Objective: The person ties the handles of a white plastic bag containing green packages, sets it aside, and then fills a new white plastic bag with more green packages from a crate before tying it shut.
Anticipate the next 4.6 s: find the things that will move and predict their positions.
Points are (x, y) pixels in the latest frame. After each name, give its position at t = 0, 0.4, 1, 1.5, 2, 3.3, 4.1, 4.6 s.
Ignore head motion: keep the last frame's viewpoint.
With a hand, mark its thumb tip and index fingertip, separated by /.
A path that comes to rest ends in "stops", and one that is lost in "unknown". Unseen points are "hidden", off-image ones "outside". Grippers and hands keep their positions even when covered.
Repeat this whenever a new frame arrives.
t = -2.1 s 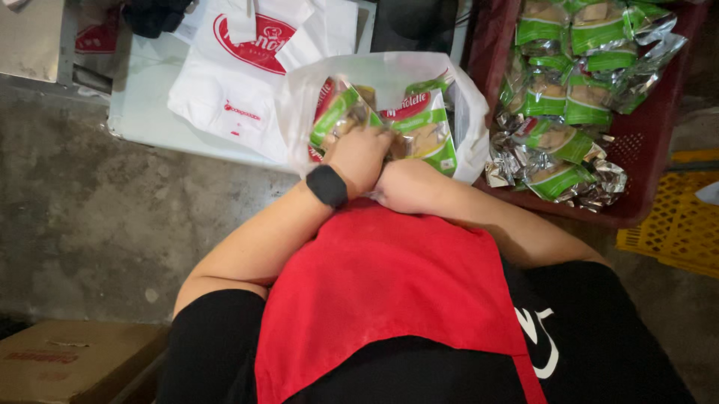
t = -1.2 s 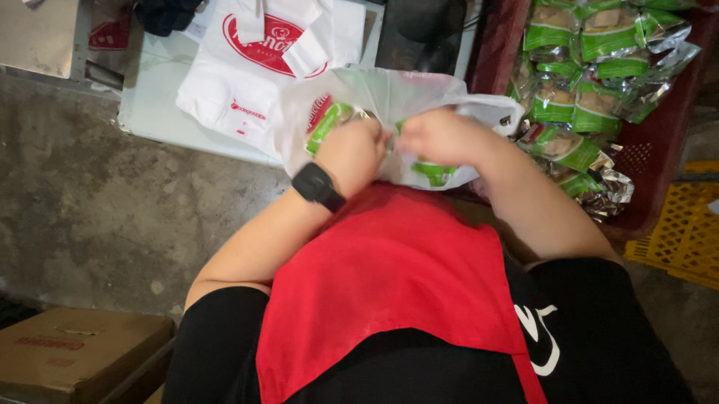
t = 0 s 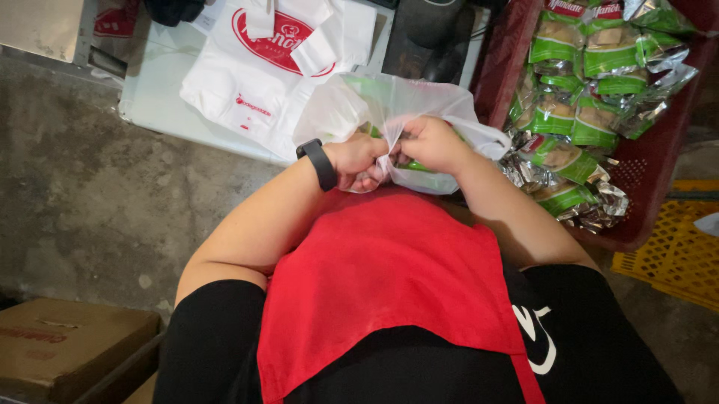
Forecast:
left hand: (397, 146)/(395, 165) (408, 144)/(386, 165) (376, 135)/(359, 113) (377, 130)/(367, 133) (391, 131)/(390, 110) (393, 132)/(395, 127) (391, 128)/(388, 125) (370, 129)/(374, 121)
right hand: (397, 148)/(384, 141) (400, 150)/(392, 142) (430, 128)/(433, 128) (393, 130)/(390, 124) (399, 126)/(402, 121) (403, 129)/(407, 124) (399, 133)/(403, 126) (403, 134)/(403, 131)

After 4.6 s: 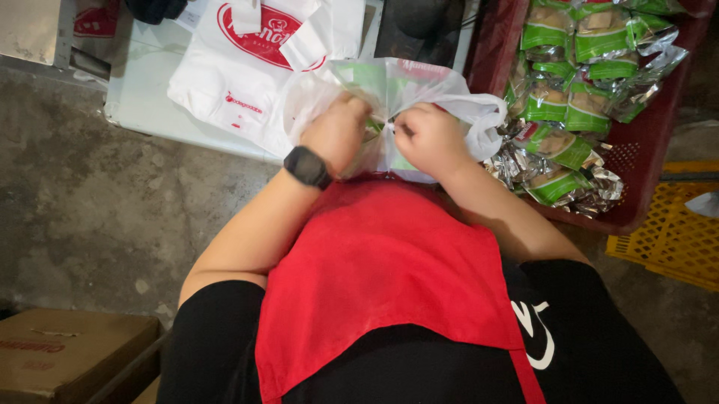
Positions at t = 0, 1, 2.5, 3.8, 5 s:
white plastic bag of green packages: (384, 117) (389, 115) (393, 114) (383, 134) (377, 124)
left hand: (362, 123)/(367, 115) (346, 132)/(340, 127) (372, 137)/(365, 134) (382, 113)/(405, 97) (344, 34)/(347, 24)
right hand: (396, 128)/(396, 124) (457, 94)/(461, 95) (497, 83)/(512, 74) (403, 127)/(408, 102) (400, 191)/(408, 182)

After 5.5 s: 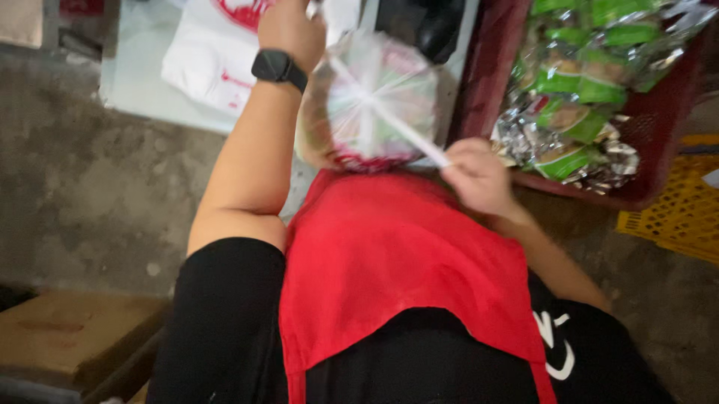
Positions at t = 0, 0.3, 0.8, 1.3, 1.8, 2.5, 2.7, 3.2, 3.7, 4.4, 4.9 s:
left hand: (316, 17)/(312, 8) (309, 47)/(301, 34) (406, 117)/(424, 91) (376, 93)/(387, 60) (372, 105)/(365, 84) (380, 95)/(372, 93) (378, 96)/(372, 96) (379, 109)/(384, 101) (374, 96)/(377, 100) (379, 95)/(374, 99) (371, 52)/(359, 51)
right hand: (448, 171)/(449, 170) (471, 128)/(461, 126) (366, 114)/(357, 73) (378, 84)/(374, 73) (383, 83)/(383, 86) (391, 106)/(396, 74) (391, 110)/(392, 94) (394, 103)/(405, 72) (390, 98)/(389, 94) (383, 108)/(385, 104) (383, 116)/(389, 114)

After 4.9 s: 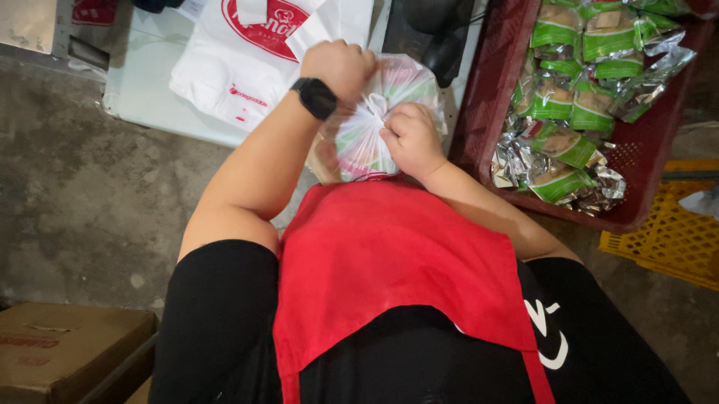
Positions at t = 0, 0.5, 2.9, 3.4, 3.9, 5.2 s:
white plastic bag of green packages: (377, 117) (377, 119) hidden outside outside outside
empty white plastic bag with red logo: (261, 50) (261, 50) (261, 50) (261, 50) (303, 77) (310, 72)
left hand: (373, 71)/(361, 69) (361, 51)/(344, 55) unknown
right hand: (382, 131)/(388, 130) (389, 136)/(398, 134) (399, 132)/(403, 127) (359, 141)/(363, 123) (347, 140)/(350, 138) (363, 88)/(362, 87)

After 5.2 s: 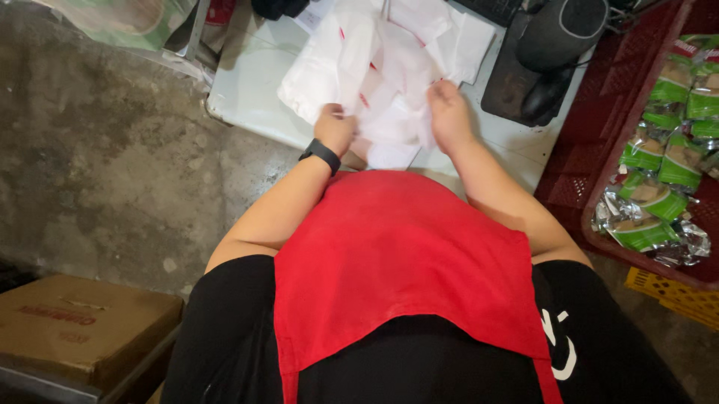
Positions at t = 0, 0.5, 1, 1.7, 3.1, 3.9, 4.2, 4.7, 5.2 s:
empty white plastic bag with red logo: (388, 73) (426, 56) (622, 206) (633, 160) (659, 185) outside outside outside outside
left hand: (353, 119)/(339, 108) (396, 113)/(393, 73) (475, 74)/(484, 57) (456, 123)/(484, 133) (486, 192)/(504, 193) (550, 264)/(596, 253) (584, 277)/(586, 288) (606, 342)/(609, 348) (566, 291)/(573, 288)
right hand: (428, 96)/(426, 94) (455, 129)/(449, 118) (644, 212)/(632, 187) outside outside outside outside outside outside

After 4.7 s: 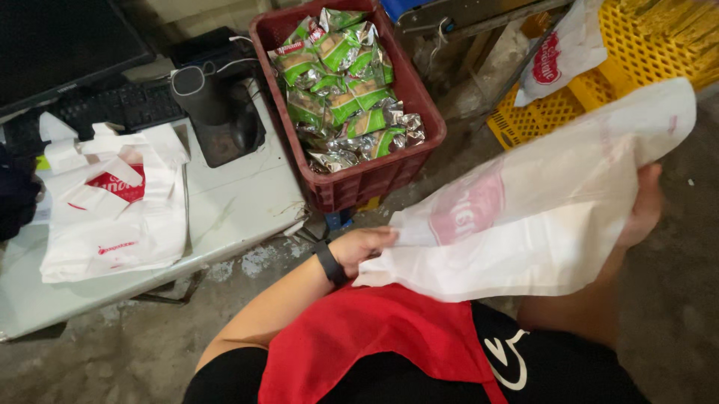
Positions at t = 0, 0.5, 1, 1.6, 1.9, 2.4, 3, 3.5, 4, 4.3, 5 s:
empty white plastic bag with red logo: (528, 208) (464, 227) (387, 240) (242, 250) (275, 255) (250, 242) (209, 251) (211, 235) (204, 219) (206, 236) (239, 225)
left hand: (395, 238)/(407, 240) (359, 230)/(365, 225) (292, 254)/(297, 247) (268, 248)/(270, 244) (250, 255)/(248, 249) (211, 248)/(212, 242) (242, 258)/(232, 252) (160, 247)/(161, 243) (235, 240)/(230, 221) (101, 261)/(98, 244) (136, 267)/(137, 245)
right hand: (662, 166)/(624, 131) (573, 189)/(537, 172) (454, 203)/(439, 206) (323, 226)/(327, 233) (312, 225)/(314, 232) (283, 222)/(284, 228) (239, 246)/(251, 247) (259, 207)/(252, 197) (254, 210)/(243, 162) (280, 217)/(273, 207) (335, 186)/(327, 180)

